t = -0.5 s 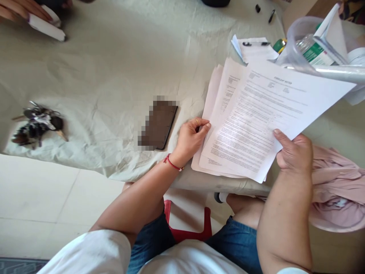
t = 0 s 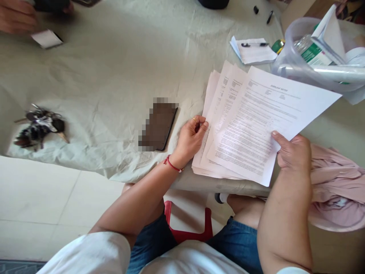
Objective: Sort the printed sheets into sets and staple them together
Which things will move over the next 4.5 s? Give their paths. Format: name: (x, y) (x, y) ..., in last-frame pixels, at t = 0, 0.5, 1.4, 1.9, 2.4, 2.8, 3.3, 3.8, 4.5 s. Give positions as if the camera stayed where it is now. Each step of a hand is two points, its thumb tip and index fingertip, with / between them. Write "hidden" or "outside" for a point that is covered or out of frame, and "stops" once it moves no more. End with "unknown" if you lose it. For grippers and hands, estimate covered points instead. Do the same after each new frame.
stack of printed sheets: (254, 124) (259, 126) (250, 126) (259, 129) (240, 131) (238, 133) (238, 133) (239, 136) (241, 136)
left hand: (210, 123)/(206, 127) (208, 128)/(209, 117) (207, 126)/(206, 129) (208, 128)/(198, 106) (205, 128)/(207, 126) (206, 127)/(205, 128) (212, 128)/(205, 128) (208, 131)/(199, 130) (208, 124)/(208, 131)
right hand: (268, 131)/(275, 128) (279, 132)/(285, 127) (271, 130)/(275, 127) (293, 128)/(293, 135) (267, 127)/(271, 133) (263, 128)/(268, 127) (259, 133)/(267, 129) (258, 136)/(265, 132) (260, 133)/(264, 127)

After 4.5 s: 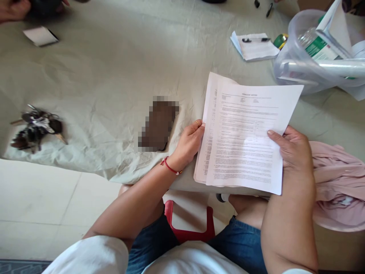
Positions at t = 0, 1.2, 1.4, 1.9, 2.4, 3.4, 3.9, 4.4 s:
stack of printed sheets: (244, 135) (238, 133) (234, 132) (246, 116) (270, 90) (278, 144) (283, 123) (272, 90)
left hand: (209, 123)/(210, 129) (215, 124)/(208, 131) (215, 126)/(209, 131) (219, 118)/(216, 119) (222, 112)/(224, 111) (228, 149)/(223, 133) (225, 150)/(210, 143) (220, 125)/(209, 138)
right hand: (263, 132)/(267, 124) (261, 125)/(266, 127) (259, 125)/(266, 124) (259, 135)/(263, 128) (265, 138)/(271, 123) unknown

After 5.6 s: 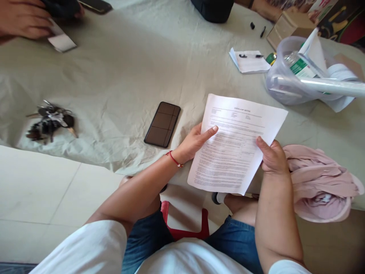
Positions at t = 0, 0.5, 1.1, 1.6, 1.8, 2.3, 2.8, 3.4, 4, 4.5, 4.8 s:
stack of printed sheets: (231, 145) (226, 162) (225, 169) (223, 172) (223, 172) (224, 172) (223, 170) (223, 162) (224, 158) stops
left hand: (221, 126)/(224, 127) (230, 138)/(226, 145) (226, 139)/(216, 144) (223, 133)/(213, 144) (223, 134)/(214, 144) (223, 134)/(213, 144) (221, 132)/(211, 143) (207, 121)/(198, 134) (203, 119)/(195, 133) (209, 119)/(208, 128) (217, 128)/(218, 136)
right hand: (254, 136)/(249, 132) (275, 126)/(278, 123) (241, 128)/(236, 129) (230, 130)/(223, 128) (229, 132)/(221, 124) (228, 132)/(220, 121) (236, 133)/(231, 129) (254, 137)/(255, 134) (248, 134)/(241, 137) (247, 134)/(240, 137) (249, 131)/(242, 134)

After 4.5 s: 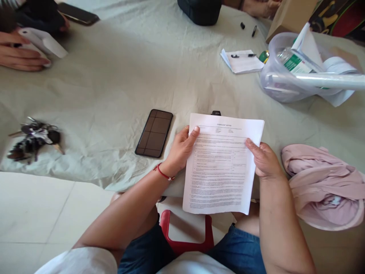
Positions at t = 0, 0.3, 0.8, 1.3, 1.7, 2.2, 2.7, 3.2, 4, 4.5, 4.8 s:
stack of printed sheets: (221, 164) (222, 162) (224, 158) (222, 156) (219, 153) (217, 151) (227, 166) (236, 173) (245, 175) (242, 170) (237, 171)
left hand: (201, 125)/(202, 134) (211, 134)/(214, 142) (211, 136)/(208, 146) (212, 138)/(212, 137) (208, 134)/(207, 132) (206, 130)/(204, 129) (202, 138)/(192, 148) (200, 148)/(198, 144) (207, 150)/(208, 150) (208, 151)/(210, 159) (209, 154)/(205, 160)
right hand: (244, 138)/(237, 141) (246, 134)/(239, 137) (243, 138)/(237, 138) (244, 138)/(235, 136) (245, 137)/(236, 139) (244, 135)/(241, 142) (249, 146)/(246, 151) (254, 156)/(253, 162) (264, 161)/(262, 162) (262, 157)/(262, 160) (260, 161)/(260, 165)

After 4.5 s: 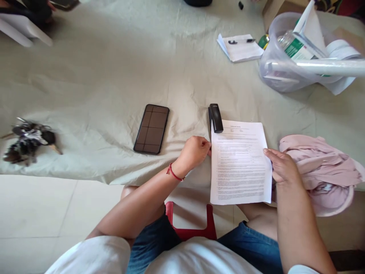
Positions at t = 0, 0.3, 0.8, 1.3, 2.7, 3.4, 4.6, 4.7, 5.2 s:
stack of printed sheets: (240, 162) (235, 163) (234, 165) (232, 168) (228, 171) (220, 162) (227, 138) (227, 139) (232, 139)
left hand: (206, 145)/(209, 152) (207, 148)/(203, 154) (206, 152)/(208, 157) (205, 156)/(205, 165) (206, 159)/(206, 168) (201, 153)/(198, 163) (205, 129)/(199, 135) (200, 123)/(196, 135) (198, 128)/(187, 120)
right hand: (260, 149)/(259, 151) (257, 152)/(257, 156) (258, 154)/(255, 160) (260, 156)/(261, 152) (226, 141)/(213, 127) (262, 158)/(261, 151) (243, 132)/(249, 128) (245, 132)/(252, 128) (250, 128)/(254, 126)

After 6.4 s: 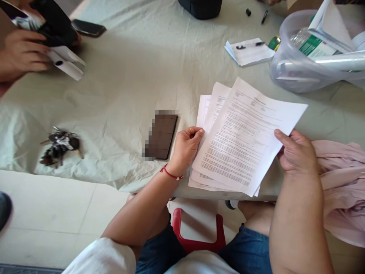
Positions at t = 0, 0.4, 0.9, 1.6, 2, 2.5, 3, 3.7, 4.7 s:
stack of printed sheets: (242, 139) (238, 139) (253, 132) (259, 133) (252, 134) (248, 135) (244, 137) (235, 140) (258, 129)
left hand: (205, 130)/(205, 134) (207, 130)/(202, 134) (202, 128)/(197, 132) (202, 134)/(203, 131) (208, 130)/(208, 134) (207, 130)/(205, 133) (212, 130)/(198, 135) (210, 128)/(196, 134) (205, 132)/(203, 131)
right hand: (271, 130)/(275, 127) (264, 134)/(266, 129) unknown

